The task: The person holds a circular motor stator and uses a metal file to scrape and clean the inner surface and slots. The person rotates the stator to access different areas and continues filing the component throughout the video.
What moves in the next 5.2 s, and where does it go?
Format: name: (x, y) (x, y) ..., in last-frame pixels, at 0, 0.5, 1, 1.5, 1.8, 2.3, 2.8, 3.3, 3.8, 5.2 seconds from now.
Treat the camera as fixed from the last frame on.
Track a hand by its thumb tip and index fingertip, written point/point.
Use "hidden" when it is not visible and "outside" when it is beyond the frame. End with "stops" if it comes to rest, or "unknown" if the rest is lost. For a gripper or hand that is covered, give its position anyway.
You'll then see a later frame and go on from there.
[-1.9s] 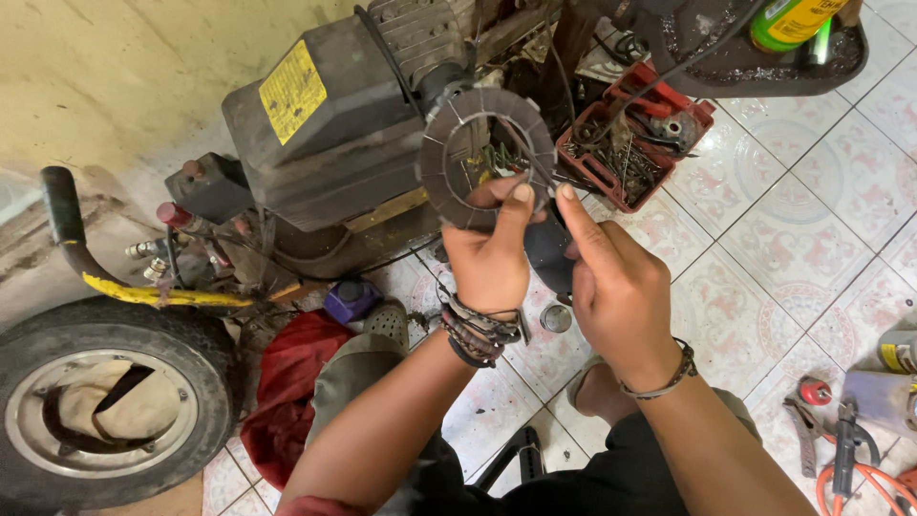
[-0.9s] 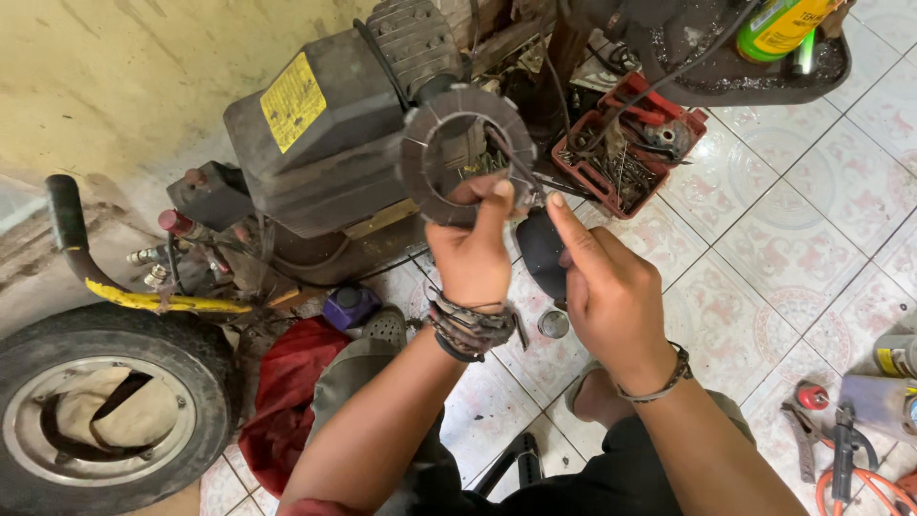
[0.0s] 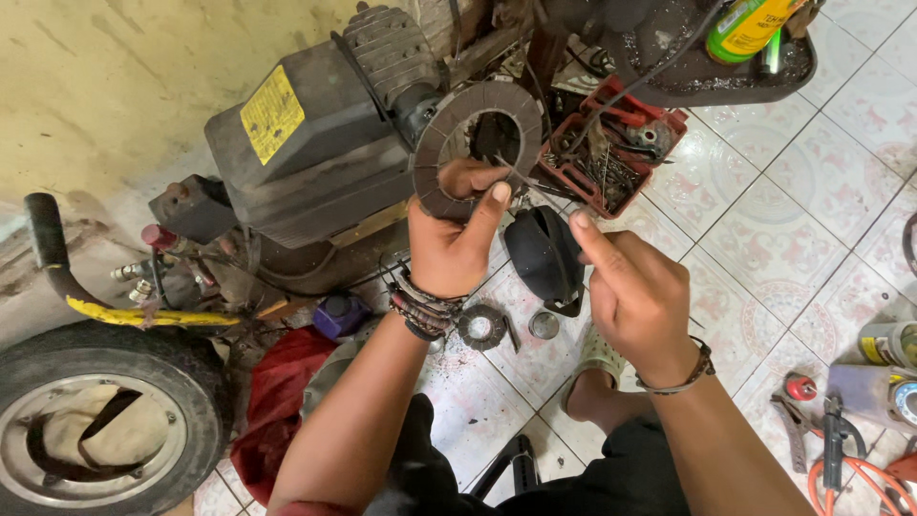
ring-shaped grooved clutch plate (stator): (477, 151) (519, 175) (461, 137) (438, 139) (436, 139) (431, 137) (476, 160) (464, 153) (457, 155) (473, 165)
thin metal file: (536, 188) (555, 178) (552, 156) (522, 177) (503, 166) (507, 176) (510, 158) (522, 175) stops
left hand: (500, 184)/(503, 176) (518, 194)/(527, 179) (492, 175)/(494, 167) (474, 172)/(477, 165) (471, 168)/(476, 162) (466, 166)/(473, 160) (510, 190)/(513, 183) (495, 180)/(497, 180) (488, 180)/(491, 174) (507, 190)/(507, 184)
right hand: (609, 252)/(578, 217) (627, 245)/(593, 209) (620, 239)/(586, 187) (582, 243)/(545, 197) (577, 242)/(539, 195) (577, 247)/(537, 203) (573, 236)/(539, 188) (589, 251)/(552, 207) stops

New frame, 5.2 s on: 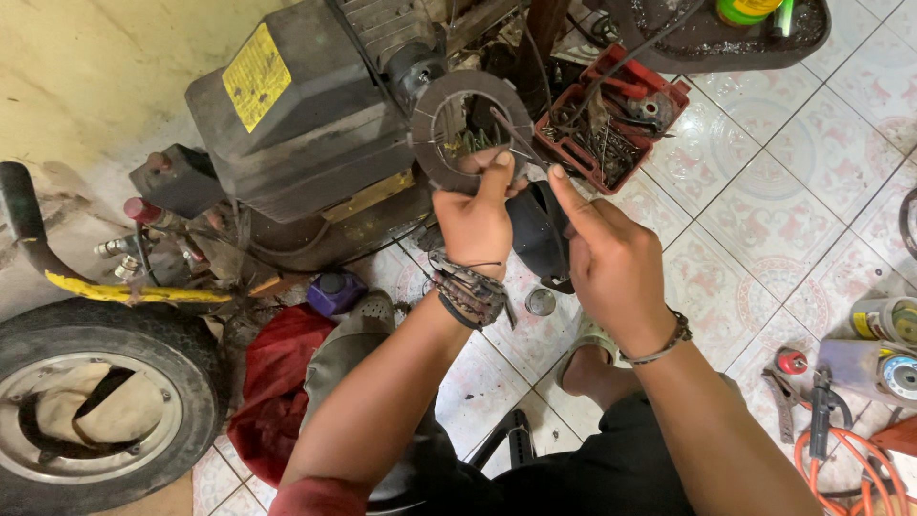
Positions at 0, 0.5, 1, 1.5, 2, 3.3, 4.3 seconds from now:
ring-shaped grooved clutch plate (stator): (470, 132) (470, 132) (446, 123) (449, 123) (441, 120) (483, 115) (445, 99)
left hand: (505, 159)/(506, 152) (503, 157)/(502, 158) (474, 149)/(479, 150) (483, 147)/(490, 149) (474, 145)/(476, 145) (497, 141)/(508, 130) (479, 135)/(484, 129)
right hand: (592, 224)/(554, 173) (591, 220)/(550, 168) (587, 225)/(546, 178) (591, 227)/(548, 176) (586, 231)/(546, 182) (609, 212)/(572, 171) (591, 223)/(555, 173)

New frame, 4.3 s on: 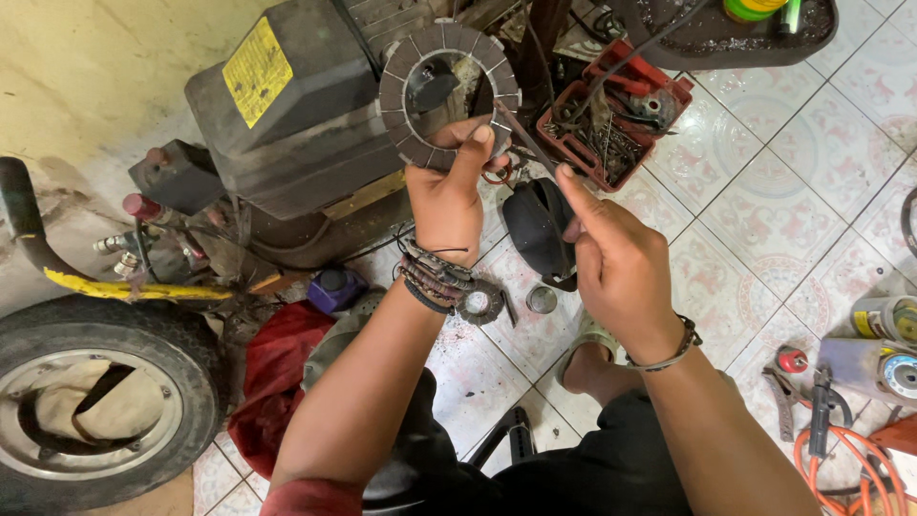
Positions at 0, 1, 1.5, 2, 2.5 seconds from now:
ring-shaped grooved clutch plate (stator): (449, 96) (452, 114) (472, 127) (463, 126) (407, 86)
thin metal file: (529, 140) (516, 138) (518, 133) (513, 132) (549, 138)
left hand: (484, 132)/(488, 127) (488, 147)/(493, 141) (504, 157)/(511, 155) (498, 151)/(504, 149) (448, 122)/(453, 111)
right hand: (597, 222)/(561, 171) (586, 223)/(548, 173) (583, 219)/(546, 164) (585, 220)/(543, 166) (614, 226)/(580, 174)

